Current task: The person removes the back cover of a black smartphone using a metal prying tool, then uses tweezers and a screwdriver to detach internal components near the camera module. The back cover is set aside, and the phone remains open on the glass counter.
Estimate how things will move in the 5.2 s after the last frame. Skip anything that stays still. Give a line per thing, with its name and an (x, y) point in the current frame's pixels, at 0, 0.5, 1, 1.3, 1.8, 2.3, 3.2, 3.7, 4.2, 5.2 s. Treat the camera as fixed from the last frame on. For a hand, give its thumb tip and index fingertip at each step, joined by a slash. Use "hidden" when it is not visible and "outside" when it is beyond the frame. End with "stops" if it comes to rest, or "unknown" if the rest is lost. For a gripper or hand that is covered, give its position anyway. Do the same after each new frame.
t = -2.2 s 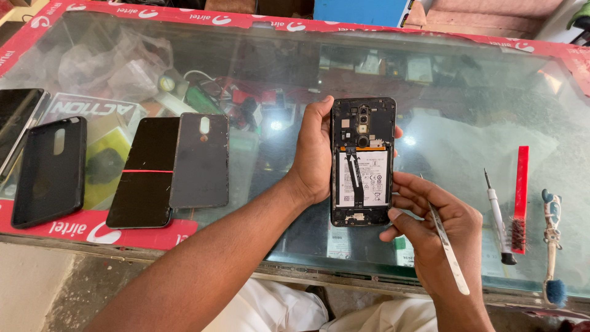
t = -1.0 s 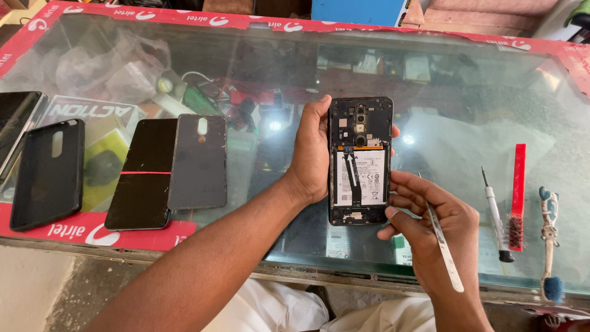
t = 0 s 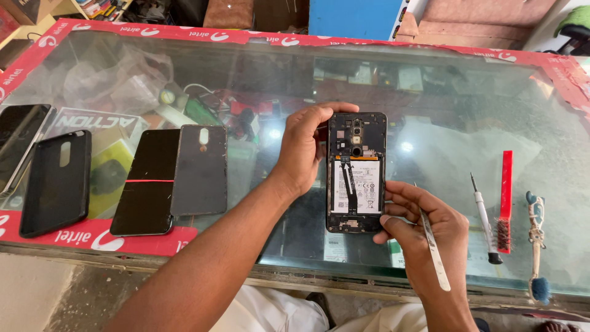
opened black smartphone with exposed battery: (357, 172) (370, 200) (361, 223) stops
metal tweezers: (431, 241) (488, 225) (440, 202) (444, 215) (441, 213) (442, 215) (441, 219) (444, 218) (443, 217) (427, 188)
small round sensor with flex cable: (357, 150) (363, 174) (357, 194) stops
left hand: (326, 110)/(354, 113) (343, 144)/(352, 143) (337, 165)/(347, 161) (337, 168)/(348, 162) (341, 180)/(366, 164) (334, 200)/(370, 168) (330, 194)/(369, 167) (330, 193)/(368, 167) (329, 193)/(366, 169) (337, 179)/(352, 165)
right hand: (387, 217)/(389, 184) (449, 187)/(432, 176) (411, 193)/(406, 189) (406, 211)/(406, 204) (403, 208)/(403, 202) (403, 208)/(403, 203) (403, 216)/(405, 211) (405, 212)/(406, 209) (402, 210)/(405, 208) (398, 184)/(398, 181)

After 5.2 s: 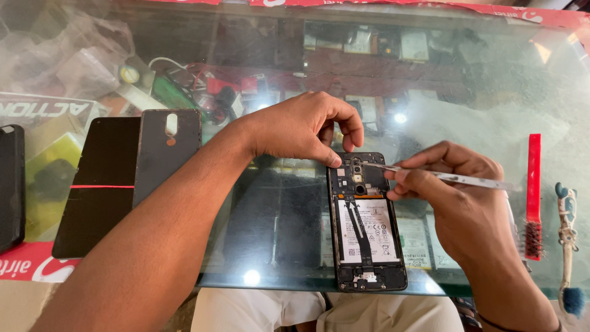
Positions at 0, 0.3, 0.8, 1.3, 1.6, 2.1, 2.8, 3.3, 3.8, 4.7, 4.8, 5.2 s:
metal tweezers: (441, 176) (436, 173) (433, 174) (432, 174) (431, 176) (431, 175) (431, 173) (431, 171) (433, 171) (434, 168) (439, 168) (463, 167)
left hand: (335, 167)/(353, 151) (337, 168)/(357, 149) (339, 167)/(356, 152) (340, 169)/(358, 153) (339, 170)/(355, 154) (339, 171)/(362, 154) (342, 171)/(361, 154) (342, 169)/(361, 153) (342, 169)/(361, 154) (342, 169)/(359, 153) (342, 169)/(359, 156) (337, 168)/(344, 166)
right hand: (407, 172)/(406, 168) (396, 169)/(397, 169) (393, 172)/(394, 171) (393, 170)/(393, 170) (391, 172)/(394, 168) (395, 171)/(397, 169) (395, 168)/(393, 167) (399, 165)/(397, 166) (399, 166)/(398, 168) (404, 162)/(401, 165) (411, 161)/(411, 164) (431, 162)/(434, 163)

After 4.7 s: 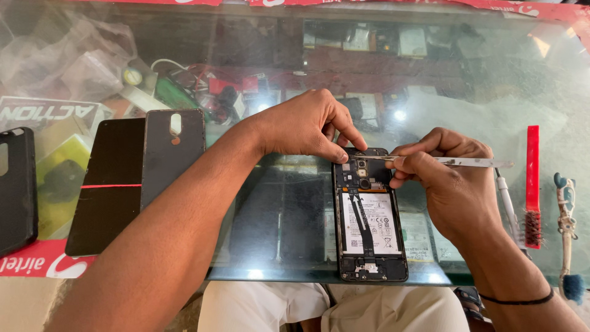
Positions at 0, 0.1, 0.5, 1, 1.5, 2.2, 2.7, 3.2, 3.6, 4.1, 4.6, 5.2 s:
metal tweezers: (435, 160) (440, 160) (463, 159) (456, 163) (453, 180) (459, 181) (458, 181) (487, 196) (482, 198) (476, 196) (475, 195) (483, 197)
small round sensor with flex cable: (364, 182) (364, 182) (362, 182) (361, 171) (374, 158) (375, 149) (384, 146) (400, 150) (398, 147) (399, 150) (398, 158) (405, 149)
left hand: (345, 165)/(361, 148) (345, 164)/(361, 151) (339, 163)/(347, 161) (348, 152)/(348, 150) (365, 145)/(376, 141) (369, 126)/(380, 111) (375, 142)/(378, 124) (387, 166)/(391, 151) (385, 164)/(385, 151) (391, 161)/(394, 148) (389, 168)/(391, 155) (386, 169)/(386, 161)
right hand: (405, 156)/(403, 159) (413, 154)/(412, 157) (432, 155)/(435, 156) (425, 136)/(402, 146) (391, 162)/(416, 167) (401, 156)/(428, 169) (403, 152)/(432, 162) (422, 155)/(458, 183) (414, 163)/(457, 183) (413, 152)/(456, 179) (408, 158)/(454, 185) (410, 162)/(466, 182)

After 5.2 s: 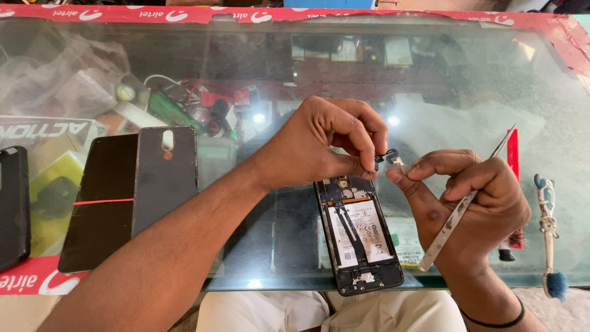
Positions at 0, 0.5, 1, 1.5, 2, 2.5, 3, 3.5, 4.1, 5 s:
opened black smartphone with exposed battery: (357, 228) (357, 228) (357, 228) (360, 220) (363, 221) (361, 214) stops
metal tweezers: (466, 202) (463, 199) (448, 189) (399, 180) (397, 180) (414, 159) (408, 151) (408, 150) (408, 152) (398, 159)
flat gray phone back cover: (165, 178) (165, 178) (165, 178) (165, 178) (165, 178) (165, 178) (185, 186) (202, 214) stops
black protective phone case: (11, 208) (11, 208) (11, 208) (11, 208) (11, 208) (11, 208) (11, 208) (0, 199) (32, 171) (193, 135)
small round sensor with flex cable: (390, 157) (389, 158) (364, 135) (339, 120) (343, 114) (286, 64) (125, 155) outside (76, 192) (195, 133)
left hand: (373, 177)/(371, 169) (373, 183)/(379, 166) (358, 124)/(354, 118) (329, 112)/(341, 111) (331, 108)/(336, 109) (273, 51)/(260, 3) (171, 189)/(185, 168) (1, 235)/outside outside (197, 113)/(171, 94)
right hand: (396, 170)/(449, 187) (394, 167)/(446, 189) (388, 164)/(429, 179) (359, 185)/(389, 174) (365, 192)/(393, 176) (384, 156)/(394, 160) (378, 152)/(391, 157) (381, 152)/(390, 154) (378, 152)/(389, 156) (369, 156)/(382, 158)

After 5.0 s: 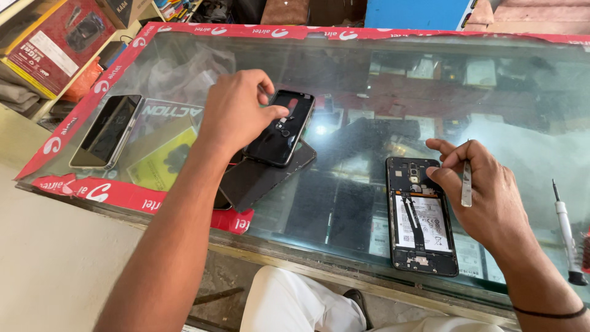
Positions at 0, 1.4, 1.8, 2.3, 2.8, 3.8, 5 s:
metal tweezers: (466, 177) (525, 194) (572, 293) (563, 271) (492, 223) (497, 223) (497, 223)
small round sensor with flex cable: (283, 125) (294, 131) stops
white precision screwdriver: (566, 232) (566, 232) (566, 232) (566, 232) (566, 232) (566, 232) outside
left hand: (286, 110)/(269, 93) (311, 200)/(299, 179) (415, 276)/(394, 231) (410, 288)/(393, 232) (416, 288)/(393, 233) (450, 157)/(446, 143) (425, 192)/(443, 155)
right hand: (435, 168)/(449, 173) (494, 147)/(471, 151) (571, 249)/(503, 221) (517, 245)/(515, 231) (505, 226)/(481, 183) (548, 252)/(587, 239) outside

